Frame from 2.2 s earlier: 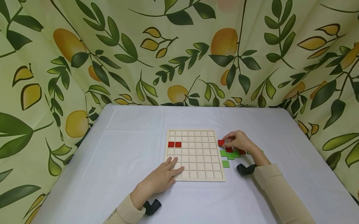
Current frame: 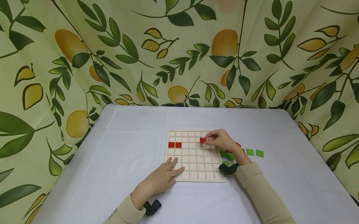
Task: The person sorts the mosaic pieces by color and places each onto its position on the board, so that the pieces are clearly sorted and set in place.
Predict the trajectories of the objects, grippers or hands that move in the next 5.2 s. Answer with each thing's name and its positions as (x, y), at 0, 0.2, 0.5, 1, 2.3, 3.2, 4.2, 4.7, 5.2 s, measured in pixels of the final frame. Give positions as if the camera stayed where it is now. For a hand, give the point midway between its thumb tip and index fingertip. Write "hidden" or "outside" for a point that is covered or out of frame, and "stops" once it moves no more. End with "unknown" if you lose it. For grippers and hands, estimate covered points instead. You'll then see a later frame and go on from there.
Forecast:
red square mosaic tile: (203, 141) (202, 140) (199, 141) (194, 141) (186, 144) stops
right hand: (207, 143) (205, 143) (202, 143) (198, 143) (189, 146) (187, 147) (193, 148) (199, 150) (207, 153)

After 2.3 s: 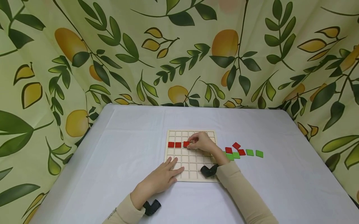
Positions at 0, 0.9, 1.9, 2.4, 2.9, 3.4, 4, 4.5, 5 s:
right hand: (189, 146) (187, 147) (193, 148) (199, 151) (207, 153) (215, 153) (224, 151) (231, 150) (233, 151)

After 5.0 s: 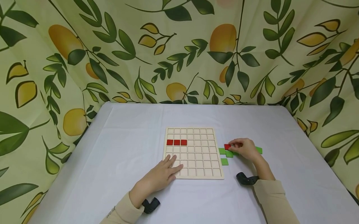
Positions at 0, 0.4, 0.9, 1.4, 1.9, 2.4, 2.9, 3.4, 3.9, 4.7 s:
red square mosaic tile: (227, 147) (228, 146) (228, 145) (224, 144) (218, 142) (212, 141) (207, 141) (203, 141) (199, 141) (195, 141)
right hand: (232, 148) (232, 148) (232, 148) (229, 145) (223, 143) (217, 144) (211, 143) (207, 143) (203, 143) (198, 143)

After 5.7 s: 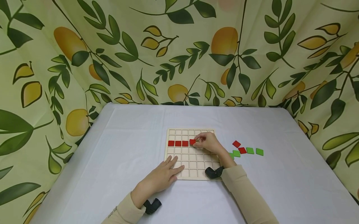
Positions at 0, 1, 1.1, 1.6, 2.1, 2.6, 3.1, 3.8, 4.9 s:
right hand: (196, 144) (195, 145) (195, 145) (195, 145) (195, 145) (195, 146) (198, 146) (204, 145) (216, 144)

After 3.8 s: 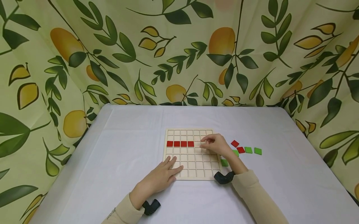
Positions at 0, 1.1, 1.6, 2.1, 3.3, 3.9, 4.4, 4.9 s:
right hand: (203, 145) (214, 143) (220, 143) (227, 141) (238, 144) stops

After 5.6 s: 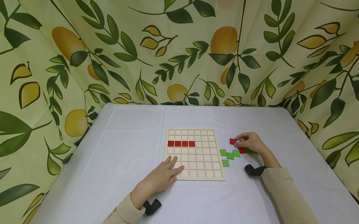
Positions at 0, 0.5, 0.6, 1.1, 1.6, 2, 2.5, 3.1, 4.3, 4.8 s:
red square mosaic tile: (233, 141) (231, 141) (230, 142) (228, 142) (224, 141) (222, 141) (218, 142) (212, 142) (205, 142) (203, 143)
right hand: (238, 143) (236, 143) (235, 143) (233, 143) (230, 143) (228, 143) (224, 144) (218, 145) (210, 145) (207, 145)

